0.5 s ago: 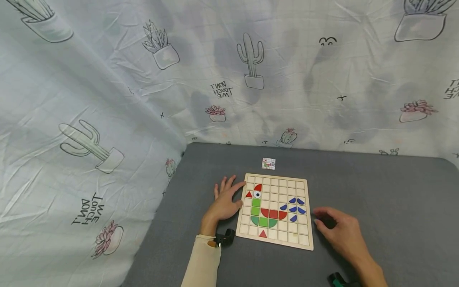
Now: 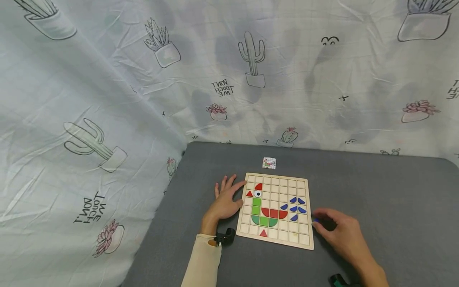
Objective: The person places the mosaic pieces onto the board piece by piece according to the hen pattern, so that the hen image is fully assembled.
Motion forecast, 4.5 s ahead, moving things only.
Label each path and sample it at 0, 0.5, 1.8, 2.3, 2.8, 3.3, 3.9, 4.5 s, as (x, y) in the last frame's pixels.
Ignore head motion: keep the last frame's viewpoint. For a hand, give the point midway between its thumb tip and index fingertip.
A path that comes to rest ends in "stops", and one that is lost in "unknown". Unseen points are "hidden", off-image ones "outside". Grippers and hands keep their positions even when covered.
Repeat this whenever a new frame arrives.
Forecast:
blue half-round mosaic piece: (316, 219) (327, 221) (307, 215) (302, 217) stops
right hand: (314, 220) (326, 221) (306, 217) (301, 219) (302, 221) (303, 220) (306, 233) (306, 232)

